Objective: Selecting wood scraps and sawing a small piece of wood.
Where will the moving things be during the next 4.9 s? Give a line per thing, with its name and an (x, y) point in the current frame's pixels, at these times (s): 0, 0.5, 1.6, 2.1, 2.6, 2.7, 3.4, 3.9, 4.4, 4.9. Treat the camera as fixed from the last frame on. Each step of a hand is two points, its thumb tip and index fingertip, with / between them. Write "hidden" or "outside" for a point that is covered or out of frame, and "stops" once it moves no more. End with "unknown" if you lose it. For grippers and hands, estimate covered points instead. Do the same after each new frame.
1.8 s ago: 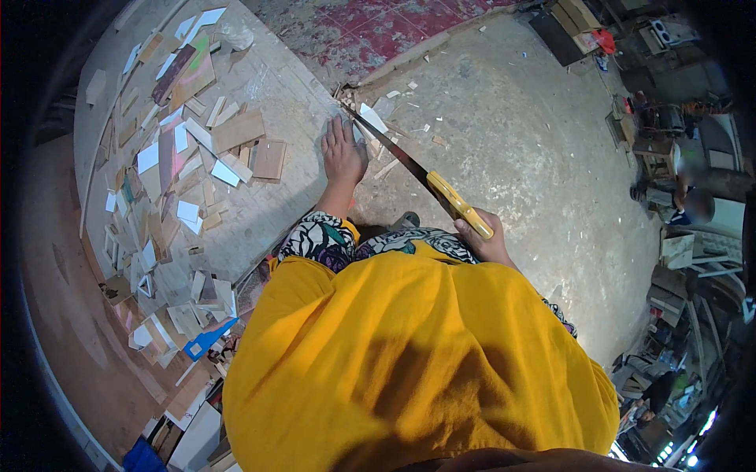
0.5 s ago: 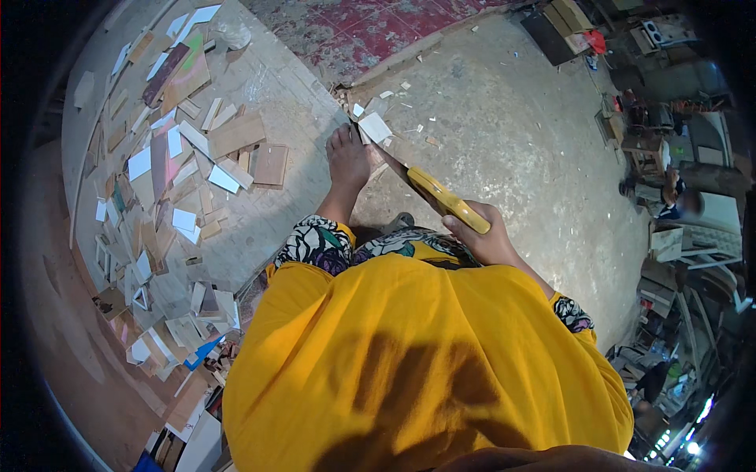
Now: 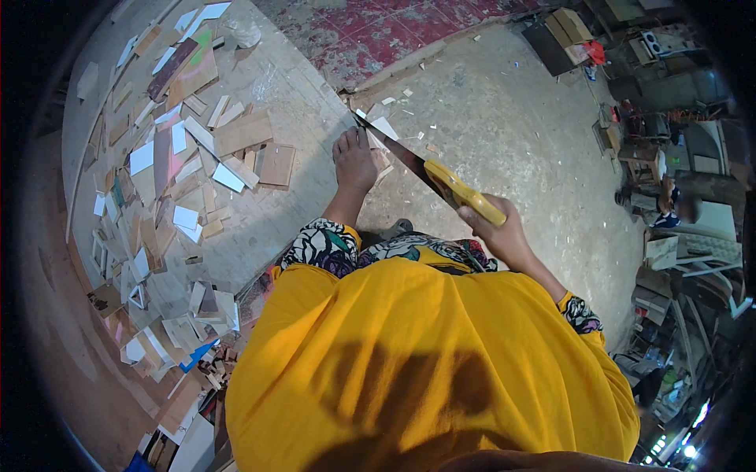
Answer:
hand saw with yellow handle: (429, 172) (433, 171) (435, 177) (431, 171) (423, 166) (422, 168) (428, 172) (419, 170) (421, 154) (445, 195)
right hand: (462, 208)/(468, 214) (464, 210)/(470, 215) (463, 219)/(465, 221) (461, 215)/(465, 219) (450, 207)/(452, 208) (450, 211)/(451, 212) (455, 216)/(457, 217) (447, 213)/(448, 214) (451, 186)/(457, 194) (471, 240)/(476, 245)

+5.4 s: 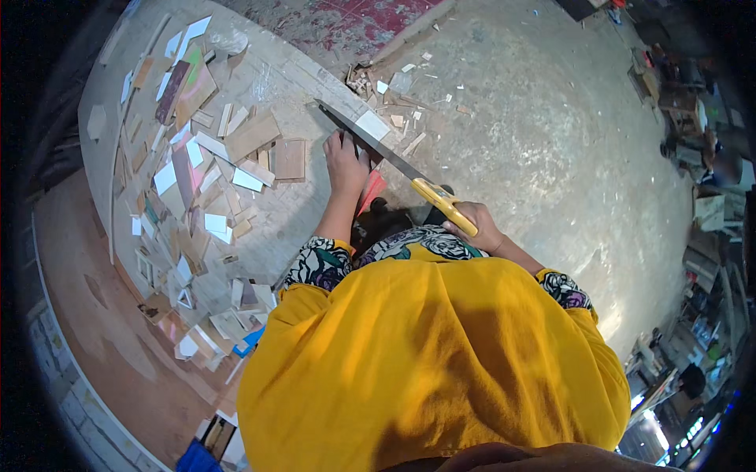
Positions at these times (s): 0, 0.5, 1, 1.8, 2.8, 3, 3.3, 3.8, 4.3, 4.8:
hand saw with yellow handle: (413, 177) (397, 190) (390, 184) (401, 205) (394, 197) (395, 198) (388, 190) (396, 198) (385, 189) (390, 188)
small white-faced plywood piece: (370, 126) (367, 129) (366, 122) (364, 136) (360, 131) (361, 132) (361, 133) (364, 134) (363, 134) (354, 122)
left hand: (362, 154)/(349, 135) (356, 150)/(347, 129) (357, 141)/(346, 122) (356, 154)/(345, 133) (352, 148)/(338, 128) (354, 152)/(341, 130) (354, 153)/(342, 131) (355, 154)/(344, 132) (353, 153)/(342, 132) (348, 145)/(333, 124)
right hand: (445, 224)/(455, 219) (420, 241)/(427, 235) (407, 235)/(413, 232) (416, 251)/(423, 251) (412, 247)/(417, 247) (412, 246)/(419, 248) (409, 241)/(415, 242) (409, 242)/(418, 247) (403, 234)/(410, 234) (411, 235)/(419, 238)

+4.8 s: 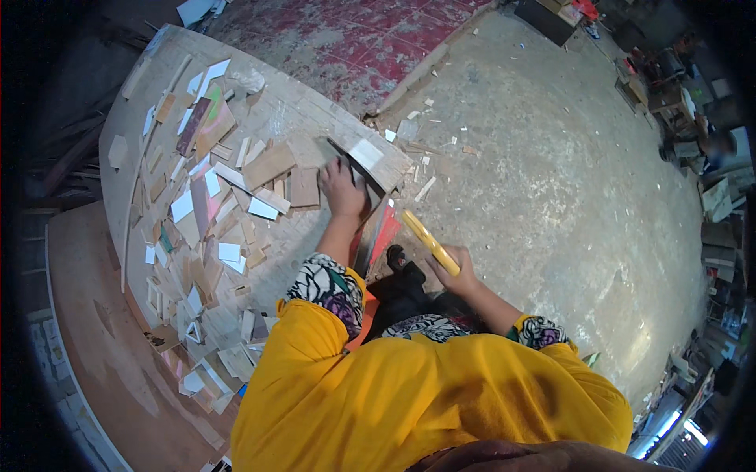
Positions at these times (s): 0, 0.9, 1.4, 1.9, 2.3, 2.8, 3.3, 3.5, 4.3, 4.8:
hand saw with yellow handle: (403, 212) (398, 224) (396, 224) (402, 229) (416, 237) (405, 229) (404, 233) (412, 236) (418, 234) (415, 220)
right hand: (428, 259)/(435, 262) (421, 271)/(426, 268) (419, 270)/(424, 268) (421, 268)/(428, 268) (435, 278)/(441, 283) (426, 275)/(434, 277) (430, 280)/(434, 278) (435, 282)/(442, 282) (442, 280)/(449, 282) (441, 269)/(446, 270)

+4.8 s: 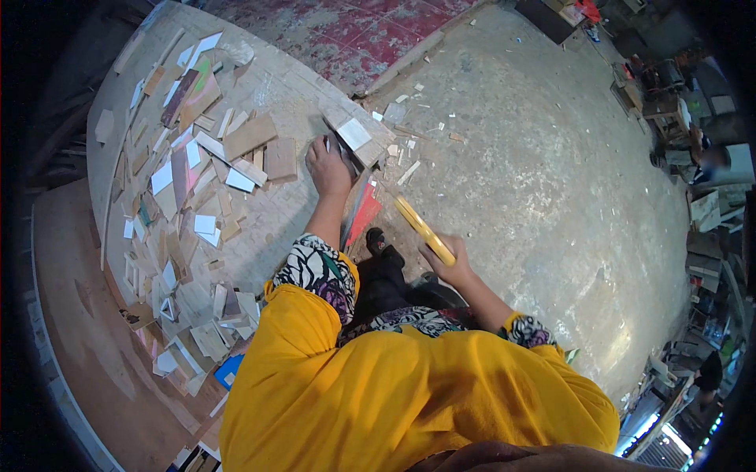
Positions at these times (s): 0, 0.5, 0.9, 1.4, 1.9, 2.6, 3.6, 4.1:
hand saw with yellow handle: (397, 198) (376, 198) (398, 226) (385, 205) (365, 170) (428, 135) (305, 117) (282, 112)
small white-faced plywood piece: (352, 135) (355, 161) (348, 157) (347, 154) (344, 160) (339, 170) (273, 184) (270, 236)
left hand: (344, 152)/(332, 135) (345, 178)/(332, 158) (340, 179)/(328, 158) (341, 177)/(328, 157) (343, 176)/(331, 156) (345, 179)/(329, 150) (244, 181)/(266, 160) (240, 252)/(252, 216)
right hand: (421, 250)/(426, 252) (397, 240)/(404, 243) (415, 268)/(420, 268) (405, 246)/(412, 249) (394, 231)/(401, 232) (453, 183)/(456, 181) (340, 148)/(328, 137) (309, 136)/(298, 130)

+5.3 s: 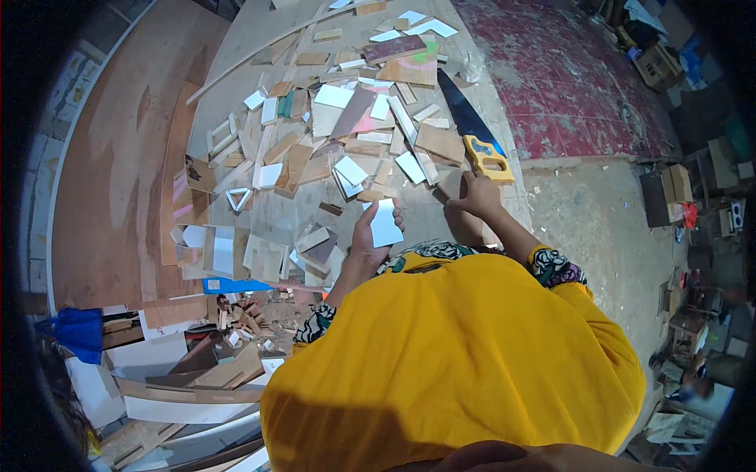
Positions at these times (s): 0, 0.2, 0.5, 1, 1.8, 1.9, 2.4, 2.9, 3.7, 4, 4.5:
small white-faced plywood piece: (384, 223) (378, 211) (369, 212) (362, 194) (339, 169) (346, 172) (359, 184) (361, 160) (366, 116) hidden hidden
longer white-faced plywood piece: (333, 96) (333, 96) (333, 96) (330, 80) (362, 108) (381, 125) (395, 159) (405, 158) (420, 129) (420, 149) (438, 174)
left hand: (375, 202)/(396, 202) (364, 190)/(388, 188) (343, 197)/(372, 187) (339, 182)/(365, 176) (296, 165)/(335, 141) (298, 166)/(342, 141) (314, 169)/(350, 141) (336, 135)/(382, 109) (385, 123)/(384, 103) (350, 127)/(404, 103) (348, 149)/(422, 110)
right hand: (453, 206)/(468, 182) (446, 178)/(457, 160) (396, 130)/(397, 115) (335, 100)/(345, 81) (369, 110)/(351, 99) (382, 126)/(360, 115) (388, 149)/(381, 137) (403, 146)/(416, 136) (431, 134)/(419, 132) (440, 148)/(431, 144) (441, 194)/(413, 112)

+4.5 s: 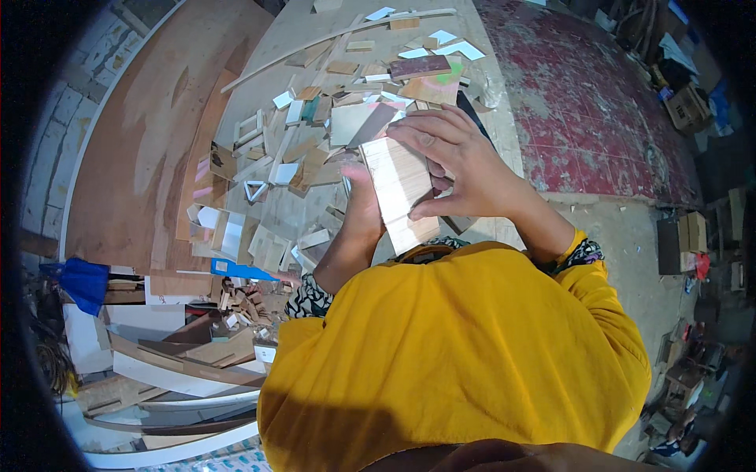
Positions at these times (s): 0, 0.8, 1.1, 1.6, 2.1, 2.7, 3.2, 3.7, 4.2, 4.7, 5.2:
small white-faced plywood piece: hidden (357, 149) (332, 151) hidden hidden hidden hidden (413, 165) (415, 179) (409, 154) (413, 152)
longer white-faced plywood piece: (399, 192) (403, 183) (383, 170) (392, 176) (418, 182) (431, 219) (427, 147) (436, 141) (430, 162) (432, 134) (438, 133)
left hand: (332, 162)/(413, 131) (371, 142)/(408, 134) (341, 139)/(376, 125) (384, 165)/(396, 141) (412, 201)/(431, 139) (418, 220)/(425, 217) (394, 172)/(405, 162) (420, 187)/(389, 146) (429, 195)/(407, 162) (427, 176)/(397, 131) (430, 175)/(404, 131)
right hand: (421, 212)/(396, 133) (419, 199)/(409, 129) (423, 185)/(415, 150) (418, 197)/(412, 150) (439, 170)/(426, 159) (450, 198)/(450, 187) (436, 175)/(436, 175) (435, 169)/(440, 171) (426, 184)/(427, 183) (429, 160)/(435, 168) (435, 164)/(439, 169)

